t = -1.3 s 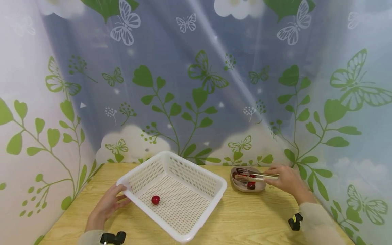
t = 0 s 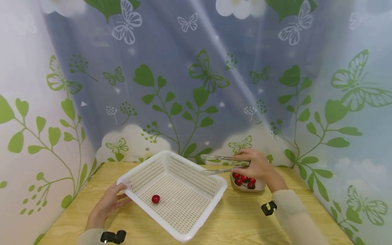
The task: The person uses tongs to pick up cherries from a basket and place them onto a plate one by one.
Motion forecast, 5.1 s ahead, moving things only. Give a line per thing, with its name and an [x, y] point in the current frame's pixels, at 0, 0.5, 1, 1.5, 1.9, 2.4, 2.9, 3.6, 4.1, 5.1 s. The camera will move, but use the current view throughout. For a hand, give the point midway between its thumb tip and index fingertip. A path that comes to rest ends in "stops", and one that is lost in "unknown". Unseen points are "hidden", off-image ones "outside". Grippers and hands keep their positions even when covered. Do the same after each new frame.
metal tongs: [225, 163] [204, 166] [182, 166] [172, 176] [165, 183] [165, 188] [164, 181] [179, 168] [193, 165] [229, 165]
red cherry: [156, 199] [156, 199] [156, 199] [156, 199] [156, 199] [155, 197] [153, 188] [162, 176] [174, 170] [209, 167]
right hand: [231, 163] [210, 163] [191, 162] [182, 169] [174, 174] [174, 180] [174, 174] [187, 164] [201, 161] [234, 162]

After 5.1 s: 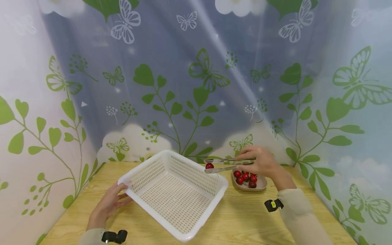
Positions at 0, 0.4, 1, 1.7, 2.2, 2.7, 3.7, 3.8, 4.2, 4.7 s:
metal tongs: [230, 164] [242, 167] [257, 169] [275, 176] [277, 178] [281, 173] [288, 182] stops
red cherry: [209, 167] [222, 169] [237, 171] [258, 175] [260, 178] [259, 185] stops
right hand: [235, 162] [247, 165] [261, 169] [278, 175] [278, 178] [282, 173] [288, 180] [287, 181] [287, 185] [286, 186]

